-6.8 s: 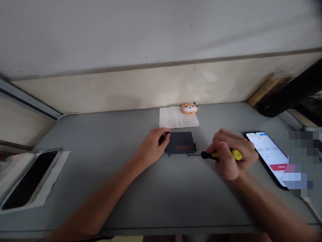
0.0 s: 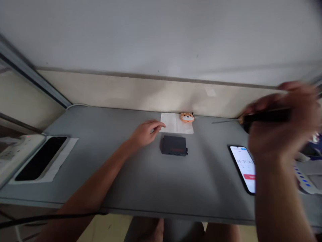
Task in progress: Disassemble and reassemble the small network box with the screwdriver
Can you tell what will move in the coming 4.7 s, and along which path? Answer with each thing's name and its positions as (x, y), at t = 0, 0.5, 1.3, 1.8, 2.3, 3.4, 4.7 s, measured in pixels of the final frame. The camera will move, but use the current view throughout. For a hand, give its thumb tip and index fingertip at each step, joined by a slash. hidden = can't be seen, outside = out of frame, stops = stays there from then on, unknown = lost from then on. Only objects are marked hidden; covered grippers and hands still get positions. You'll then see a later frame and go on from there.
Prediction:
black and yellow screwdriver: (262, 118) (214, 137) (205, 137) (200, 138) (200, 139) (206, 141) (216, 138)
dark gray box cover with red lettering: (174, 145) (176, 147) (172, 147) (165, 151) (165, 151) (169, 151) (177, 152)
left hand: (160, 127)/(166, 128) (172, 155)/(180, 141) (166, 138)/(173, 135) (166, 136)/(172, 139) (171, 143)/(175, 142) (179, 154)/(177, 157) (181, 150)/(175, 144)
right hand: (269, 94)/(248, 95) (217, 122)/(213, 136) (210, 124)/(203, 137) (205, 125)/(200, 139) (204, 126)/(199, 139) (208, 127)/(206, 139) (223, 123)/(217, 137)

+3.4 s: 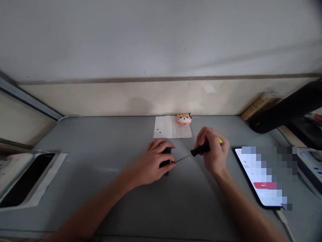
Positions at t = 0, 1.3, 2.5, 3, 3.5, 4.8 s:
black and yellow screwdriver: (203, 149) (215, 144) (210, 149) (185, 155) (208, 145) (195, 146)
dark gray box cover with red lettering: (164, 160) (174, 161) (177, 154) (176, 154) (199, 154) (195, 152)
left hand: (175, 164)/(174, 167) (177, 158)/(171, 151) (172, 164)/(172, 142) (167, 166)/(170, 140) (162, 161)/(165, 141) (167, 160)/(166, 159)
right hand: (204, 131)/(203, 147) (221, 126)/(216, 143) (212, 132)/(208, 149) (186, 145)/(183, 160) (212, 127)/(208, 145) (201, 129)/(193, 147)

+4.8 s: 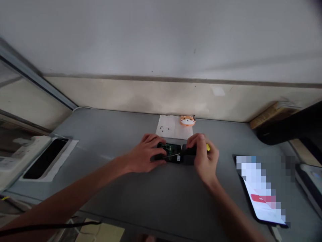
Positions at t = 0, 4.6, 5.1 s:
black and yellow screwdriver: (192, 150) (233, 139) (234, 139)
right hand: (200, 134)/(191, 151) (249, 131)/(240, 137) (251, 130)/(242, 137)

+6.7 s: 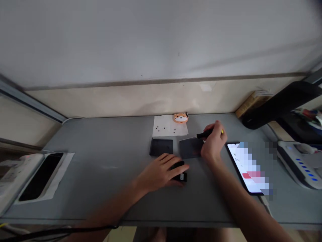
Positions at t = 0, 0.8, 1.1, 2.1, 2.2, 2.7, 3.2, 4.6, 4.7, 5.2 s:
black and yellow screwdriver: (206, 134) (209, 135) (208, 135) (211, 134) (216, 132) (277, 206) (270, 202) (195, 142) stops
left hand: (185, 187)/(187, 167) (154, 143)/(149, 150) (152, 142)/(149, 151) (148, 137)/(146, 150) (148, 138)/(145, 150) (150, 139)/(146, 151) (148, 140)/(147, 149) (152, 142)/(149, 153) stops
right hand: (219, 121)/(209, 131) (223, 123)/(213, 132) (221, 121)/(212, 131) (223, 120)/(213, 130) (232, 116)/(220, 128) (261, 190)/(271, 184) (252, 184)/(265, 176) (180, 149)/(182, 138) (181, 152)/(182, 140) (181, 151)/(180, 140)

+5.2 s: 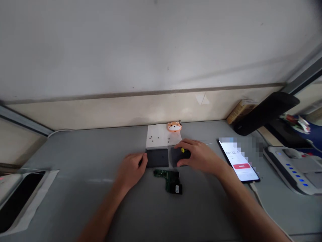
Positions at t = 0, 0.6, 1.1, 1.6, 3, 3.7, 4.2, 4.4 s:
black and yellow screwdriver: (187, 152) (185, 165) (183, 168) (178, 176) (172, 164) (177, 164) (215, 147) (199, 139)
dark gray box base tray: (157, 158) (157, 159) (157, 159) (157, 159) (156, 161) (156, 162) (157, 166) (160, 165)
green circuit board: (171, 180) (171, 180) (171, 180) (170, 180) (160, 158) (160, 159) (161, 163) (164, 163)
left hand: (145, 155)/(142, 167) (137, 152)/(135, 163) (140, 154)/(138, 162) (139, 155)/(140, 159) (142, 157)/(148, 149) (143, 158)/(149, 152) (152, 159)/(154, 152) (168, 171)/(171, 150)
right hand: (175, 163)/(174, 150) (174, 170)/(168, 157) (171, 175)/(167, 165) (167, 189)/(165, 176) (162, 171)/(159, 161) (166, 171)/(162, 160) (217, 133)/(197, 135) (199, 126)/(192, 137)

